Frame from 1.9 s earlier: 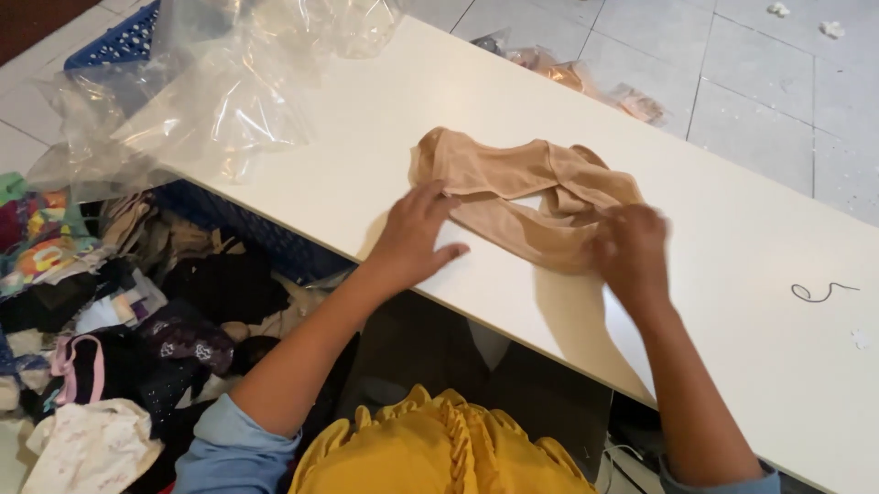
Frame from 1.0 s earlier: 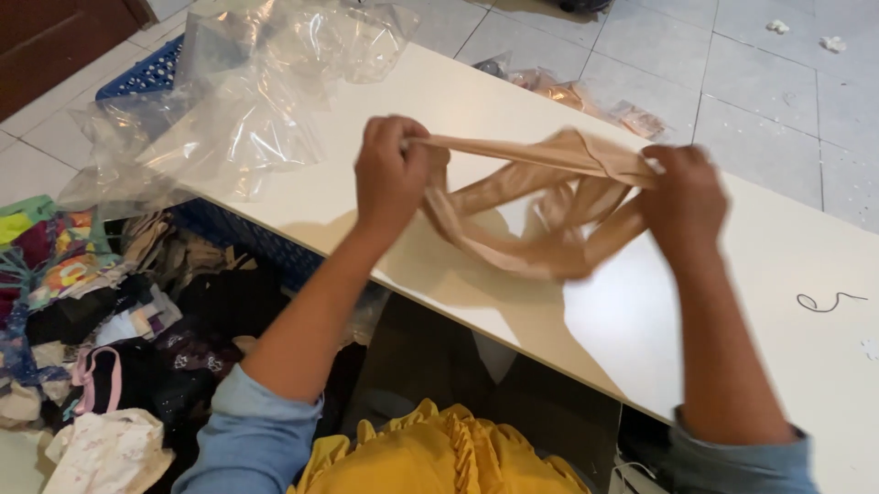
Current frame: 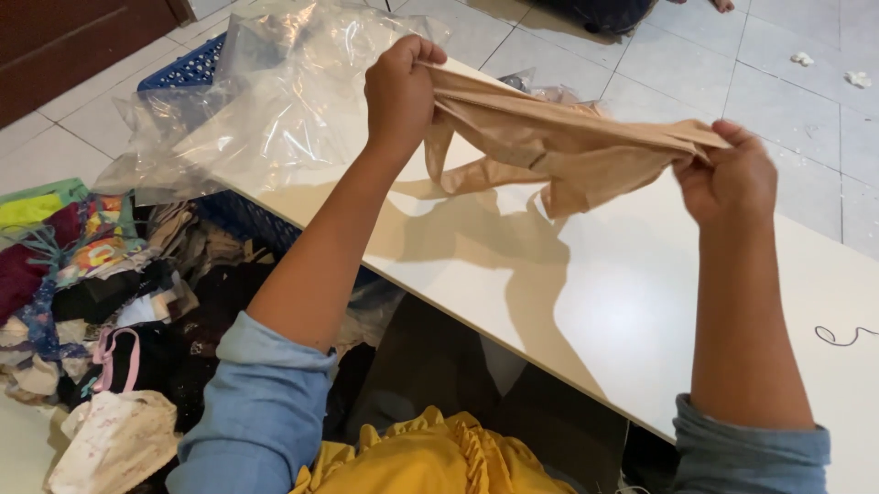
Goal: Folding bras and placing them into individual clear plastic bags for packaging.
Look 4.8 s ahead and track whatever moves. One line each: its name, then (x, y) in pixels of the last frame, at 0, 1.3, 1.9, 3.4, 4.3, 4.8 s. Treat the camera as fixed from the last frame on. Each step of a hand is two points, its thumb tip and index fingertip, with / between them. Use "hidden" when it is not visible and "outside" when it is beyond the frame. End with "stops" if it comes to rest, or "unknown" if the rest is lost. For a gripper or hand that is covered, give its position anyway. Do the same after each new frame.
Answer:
beige bra: (560, 148) (513, 272) (514, 274) (548, 262) (543, 244) (557, 237)
left hand: (413, 76)/(442, 68) (395, 281)/(400, 273) (389, 313)/(404, 282) (396, 329)/(420, 310) (503, 192)/(497, 204) (575, 252)/(548, 217)
right hand: (718, 140)/(723, 121) (598, 362)/(608, 324) (626, 357)/(630, 317) (684, 435)/(659, 381) (615, 223)/(617, 204) (617, 248)/(656, 248)

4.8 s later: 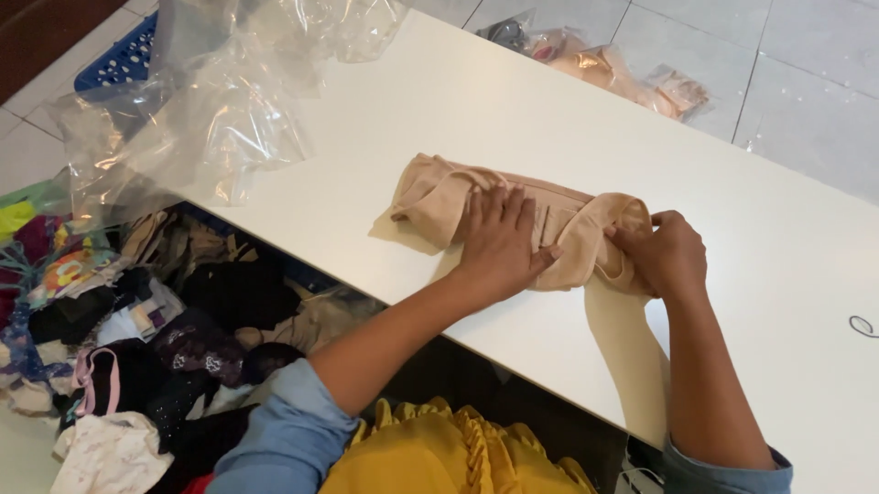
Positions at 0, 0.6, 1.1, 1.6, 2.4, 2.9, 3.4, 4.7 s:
beige bra: (543, 220) (520, 215) (486, 229) (479, 217) (481, 228) (486, 222) (568, 214) (567, 231)
clear plastic bag: (236, 137) (236, 137) (236, 137) (236, 137) (236, 137) (236, 137) (236, 137) (344, 216)
left hand: (556, 245)/(528, 203) (552, 270)/(552, 226) (524, 281)/(508, 285) (519, 280)/(509, 266) (445, 173)/(435, 168) (446, 193)/(441, 190) (167, 216)/(145, 179) (259, 256)/(269, 252)
right hand: (609, 232)/(653, 229) (552, 164)/(589, 148) (473, 164)/(480, 150) (475, 236)/(473, 198) (483, 244)/(480, 203) (504, 283)/(486, 223) (601, 267)/(572, 222) (433, 197)/(448, 176)

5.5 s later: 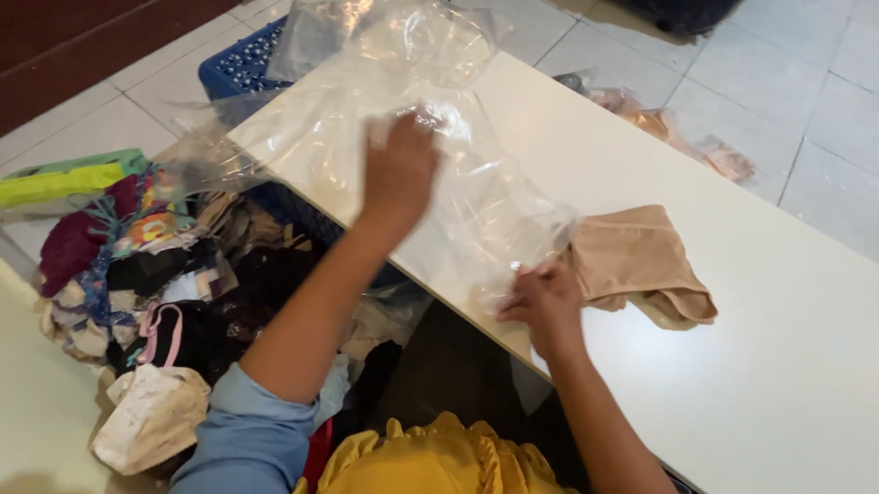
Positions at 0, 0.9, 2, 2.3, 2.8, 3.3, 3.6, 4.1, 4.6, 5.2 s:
beige bra: (635, 261) (643, 264) (601, 308) (557, 310) (520, 296) (541, 299) (544, 289) (537, 276) (528, 278) (543, 268)
clear plastic bag: (481, 213) (454, 209) (433, 186) (443, 186) (435, 188) (480, 174) (527, 157) (533, 174) stops
left hand: (439, 151)/(435, 120) (487, 221)/(464, 176) (477, 257)/(478, 255) (486, 255)/(478, 260) (492, 250)/(494, 249) (517, 249)/(508, 247) (524, 251)/(517, 245) (500, 243)/(515, 208) (523, 236)/(485, 210) (524, 225)/(479, 216)
right hand: (523, 271)/(538, 270) (559, 252)/(547, 247) (603, 307)/(609, 276) (577, 301)/(542, 256) (528, 294)/(504, 243) (536, 274)/(534, 258) (550, 261)/(561, 248) (566, 251)/(570, 242) (561, 246)/(559, 244) (573, 242)/(564, 248)

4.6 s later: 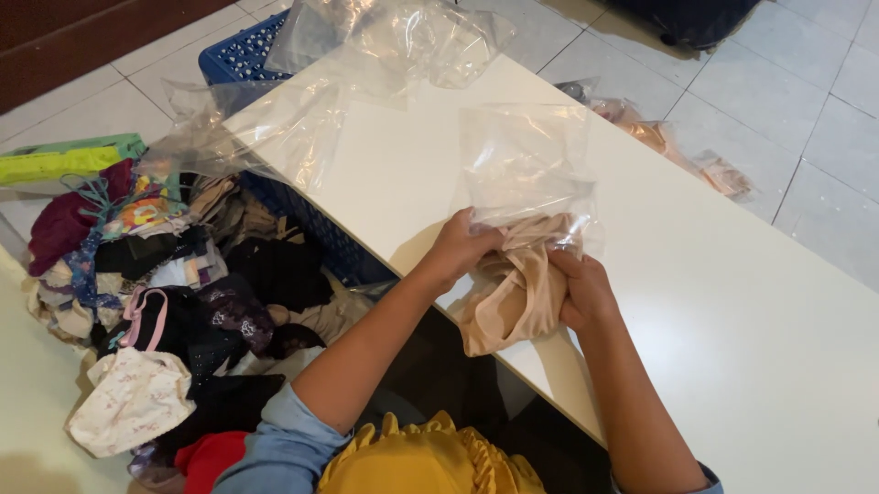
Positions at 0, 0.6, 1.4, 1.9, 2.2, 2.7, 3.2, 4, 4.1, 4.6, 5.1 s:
beige bra: (519, 281) (534, 272) (532, 282) (526, 282) (524, 285) (536, 257) (551, 252) (532, 247) (525, 241) (502, 226) (488, 218)
clear plastic bag: (526, 185) (522, 181) (502, 191) (502, 199) (511, 199) (488, 183) (489, 198) (481, 207) stops
left hand: (515, 238)/(479, 211) (516, 227)/(473, 217) (518, 262)/(500, 246) (515, 267)/(507, 256) (501, 266)/(498, 250) (494, 244)/(489, 238) (526, 285)/(522, 264) (534, 291)/(535, 289) (543, 305)/(543, 295) (536, 302)/(535, 284) (538, 314)/(541, 297)
right hand: (553, 250)/(551, 248) (564, 247)/(556, 253) (559, 259)/(552, 252) (547, 249)/(560, 250) (567, 292)/(570, 265) (587, 299)/(573, 293) (561, 260)/(576, 260) (560, 283)/(562, 235) (555, 281)/(559, 232) (540, 270)/(557, 227) (519, 268)/(549, 230)

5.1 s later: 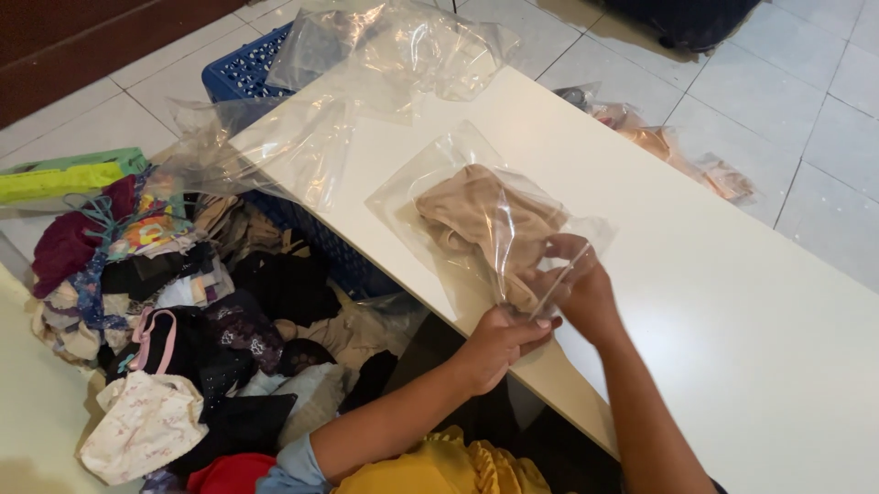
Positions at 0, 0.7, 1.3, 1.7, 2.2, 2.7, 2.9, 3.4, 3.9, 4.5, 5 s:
beige bra: (492, 226) (476, 206) (484, 220) (492, 231) (505, 240) (510, 246) (520, 245) (585, 178) (537, 264) (551, 269) (534, 244)
clear plastic bag: (488, 222) (485, 223) (499, 243) (507, 252) (516, 262) (521, 270) (531, 267) (608, 191) (541, 278) (548, 280) (531, 253)
left hand: (546, 322)/(547, 304) (547, 328)/(547, 306) (451, 134)/(447, 133) (465, 139)/(463, 146) (445, 175)/(423, 195) (452, 165)/(441, 163) (475, 190)/(459, 169) (509, 162)/(514, 140) (472, 189)/(494, 185) (529, 252)/(534, 192) (524, 359)/(531, 337)
right hand: (527, 278)/(555, 238) (496, 279)/(510, 235) (626, 254)/(627, 257) (628, 265)/(622, 267) (639, 275)/(629, 279) (637, 316)/(628, 302) (639, 290)/(669, 292) (742, 267)/(765, 265) (593, 396)/(583, 385) (563, 382)/(560, 366) (524, 351)/(530, 346)

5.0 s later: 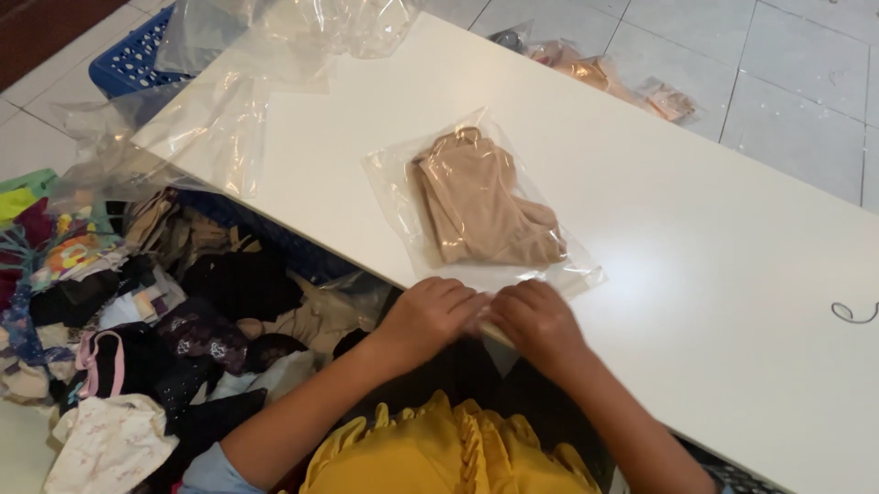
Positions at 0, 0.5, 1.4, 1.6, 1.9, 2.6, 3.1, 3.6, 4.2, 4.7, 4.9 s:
beige bra: (481, 202) (475, 197) (465, 184) (468, 183) (466, 183) (468, 181) (465, 181) (465, 179) (472, 183) stops
clear plastic bag: (481, 213) (470, 204) (458, 203) (461, 202) (458, 202) (459, 201) (457, 201) (458, 201) (462, 205) stops
left hand: (486, 317)/(490, 295) (417, 265)/(424, 260) (518, 274)/(514, 263) (515, 273)/(508, 271) (518, 271)/(512, 271) (521, 270)/(513, 273) (523, 270)/(514, 272) (526, 272)/(517, 275) (515, 278)/(517, 268) (512, 284)/(509, 274) (510, 284)/(504, 280)
right hand: (487, 309)/(492, 303) (537, 291)/(531, 280) (537, 276)/(537, 275) (539, 274)/(538, 274) (539, 272)/(536, 273) (541, 272)/(539, 273) (539, 270)/(538, 273) (538, 271)/(538, 276) (548, 273)/(548, 275) (538, 272)/(534, 274) (535, 276)/(528, 274)

